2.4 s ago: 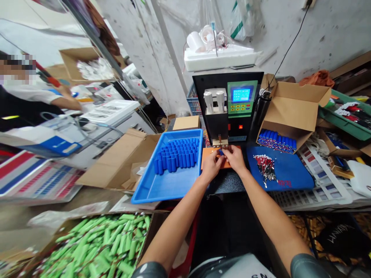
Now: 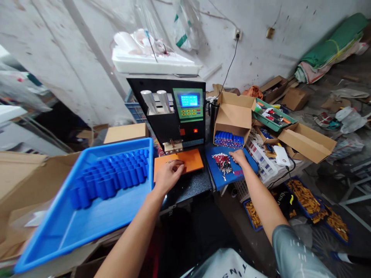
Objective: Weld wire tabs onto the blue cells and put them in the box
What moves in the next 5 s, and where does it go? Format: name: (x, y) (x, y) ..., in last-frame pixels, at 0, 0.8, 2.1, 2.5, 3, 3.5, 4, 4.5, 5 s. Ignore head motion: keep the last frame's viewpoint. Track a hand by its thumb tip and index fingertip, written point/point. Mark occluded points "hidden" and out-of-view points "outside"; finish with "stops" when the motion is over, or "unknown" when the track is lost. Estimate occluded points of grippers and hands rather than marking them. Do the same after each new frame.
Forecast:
blue cylindrical cell: hidden hidden hidden hidden (63, 201) (69, 199) (172, 160) (177, 157) (177, 157)
red and black wire tab lead: (231, 154) (239, 147) (180, 172) (168, 179) (181, 182) (188, 183) (197, 175) (189, 156) (181, 153)
left hand: (184, 165)/(184, 165) (184, 165)/(183, 164) (175, 176)/(177, 176) (164, 181)/(168, 184) (78, 202)/(77, 199) (83, 193)/(78, 191) (176, 161)/(176, 157) (183, 161)/(182, 157) (181, 161)/(180, 154)
right hand: (229, 153)/(233, 156) (239, 144)/(240, 148) (180, 167)/(183, 169) (167, 180)/(172, 182) (177, 182)/(180, 185) (184, 182)/(187, 186) (195, 172)/(197, 176) (188, 153)/(191, 155) (181, 152)/(182, 155)

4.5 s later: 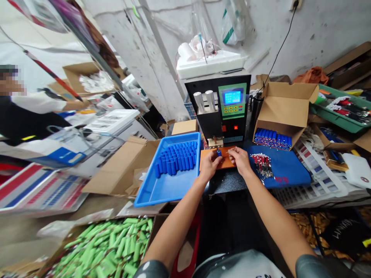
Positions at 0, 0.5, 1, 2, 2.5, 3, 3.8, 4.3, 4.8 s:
red and black wire tab lead: (228, 154) (222, 149) (221, 149) (221, 151) (221, 155) (221, 160) (226, 157) (224, 155) (222, 150)
left hand: (223, 157)/(222, 153) (221, 157)/(221, 150) (221, 156)/(221, 150) (221, 157)/(221, 150) (217, 158)/(217, 154) (219, 163)/(220, 164) (220, 165)/(224, 154) (223, 157)/(222, 157) (221, 157)/(221, 155)
right hand: (228, 150)/(230, 153) (222, 149)/(222, 152) (220, 148)/(220, 151) (221, 150)/(222, 154) (221, 155)/(225, 159) (220, 157)/(223, 159) (225, 153)/(228, 158) (224, 149)/(228, 154) (219, 148)/(222, 152)

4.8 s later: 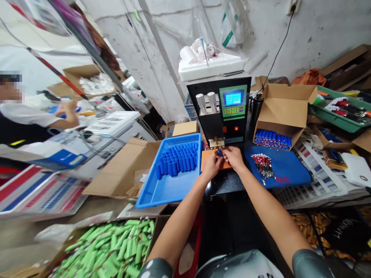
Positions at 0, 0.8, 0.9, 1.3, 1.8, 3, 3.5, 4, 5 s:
blue cylindrical cell: (219, 154) (219, 153) (219, 153) (219, 154) (221, 152) (278, 137) hidden hidden hidden
red and black wire tab lead: (223, 151) (222, 150) (222, 150) (222, 151) (222, 154) (276, 143) hidden hidden hidden
red and black wire tab lead: hidden hidden hidden hidden hidden hidden hidden (272, 158) (279, 149)
right hand: (221, 149)/(223, 153) (221, 149)/(221, 152) (221, 149)/(221, 152) (221, 150)/(221, 152) (221, 155)/(220, 153) (279, 140)/(276, 138) (270, 156)/(273, 162) (270, 156)/(274, 160) (278, 143)/(281, 147)

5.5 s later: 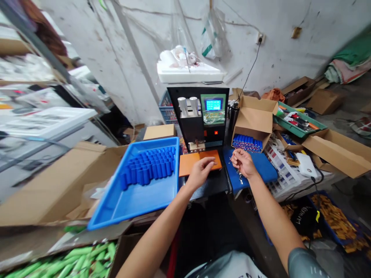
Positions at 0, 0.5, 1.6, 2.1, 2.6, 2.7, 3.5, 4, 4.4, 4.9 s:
blue cylindrical cell: (123, 182) (123, 182) (121, 180) (119, 191) (129, 195) (132, 195) (199, 158) stops
red and black wire tab lead: (235, 158) (218, 168) (213, 168) (213, 170) (217, 172) (218, 172) (220, 166) (205, 153) stops
left hand: (214, 163)/(216, 160) (217, 170)/(218, 168) (130, 181)/(127, 177) (123, 195)/(125, 192) (127, 203)/(125, 201) (129, 202)/(127, 200) (202, 160)/(202, 157) (202, 160)/(202, 155) stops
right hand: (235, 153)/(235, 155) (221, 159)/(221, 161) (210, 169)/(211, 172) (210, 171)/(213, 174) (214, 172)/(215, 175) (215, 172)/(216, 175) (218, 164)/(219, 168) (203, 152)/(205, 156) (202, 152)/(201, 155) (201, 152)/(201, 155)

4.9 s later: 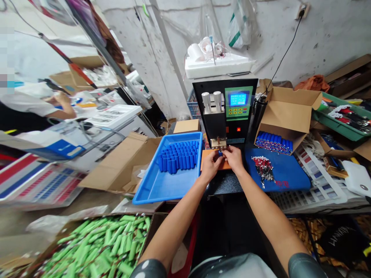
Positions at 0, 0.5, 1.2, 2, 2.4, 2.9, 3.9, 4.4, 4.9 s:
red and black wire tab lead: (223, 151) (223, 150) (224, 153) (225, 157) (222, 160) (225, 156) (226, 154) (224, 151) (223, 151)
left hand: (223, 157)/(223, 151) (222, 157)/(223, 152) (222, 157)/(223, 152) (216, 162)/(216, 162) (218, 162)/(220, 162) (220, 166)/(225, 157) (222, 157)/(222, 156) (222, 157)/(222, 153) (222, 157)/(222, 153)
right hand: (222, 149)/(223, 152) (222, 149)/(223, 152) (223, 152)/(224, 154) (225, 153)/(225, 155) (222, 157)/(225, 160) (225, 154)/(227, 159) (227, 150)/(229, 156) (223, 149)/(224, 154) (222, 149)/(223, 154)

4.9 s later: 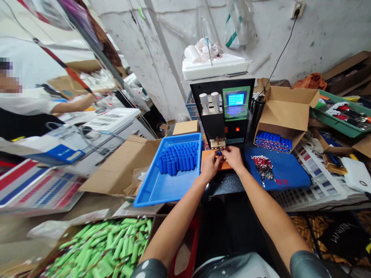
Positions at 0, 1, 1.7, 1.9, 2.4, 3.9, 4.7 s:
blue cylindrical cell: (220, 154) (219, 153) (268, 143) (285, 138) (282, 140) hidden hidden
red and black wire tab lead: (223, 151) (222, 152) (266, 145) (282, 142) (281, 145) hidden hidden
red and black wire tab lead: hidden hidden hidden hidden hidden (280, 162) (237, 167)
left hand: (221, 157)/(222, 153) (221, 158)/(222, 153) (225, 161)/(222, 157) (225, 161)/(222, 158) (226, 162)/(225, 160) (224, 161)/(224, 160) (236, 174)/(236, 174)
right hand: (222, 149)/(222, 154) (221, 152)/(221, 153) (264, 142)/(263, 145) (284, 135)/(284, 139) (284, 141)/(281, 139) (279, 157)/(282, 163) (239, 160)/(241, 167)

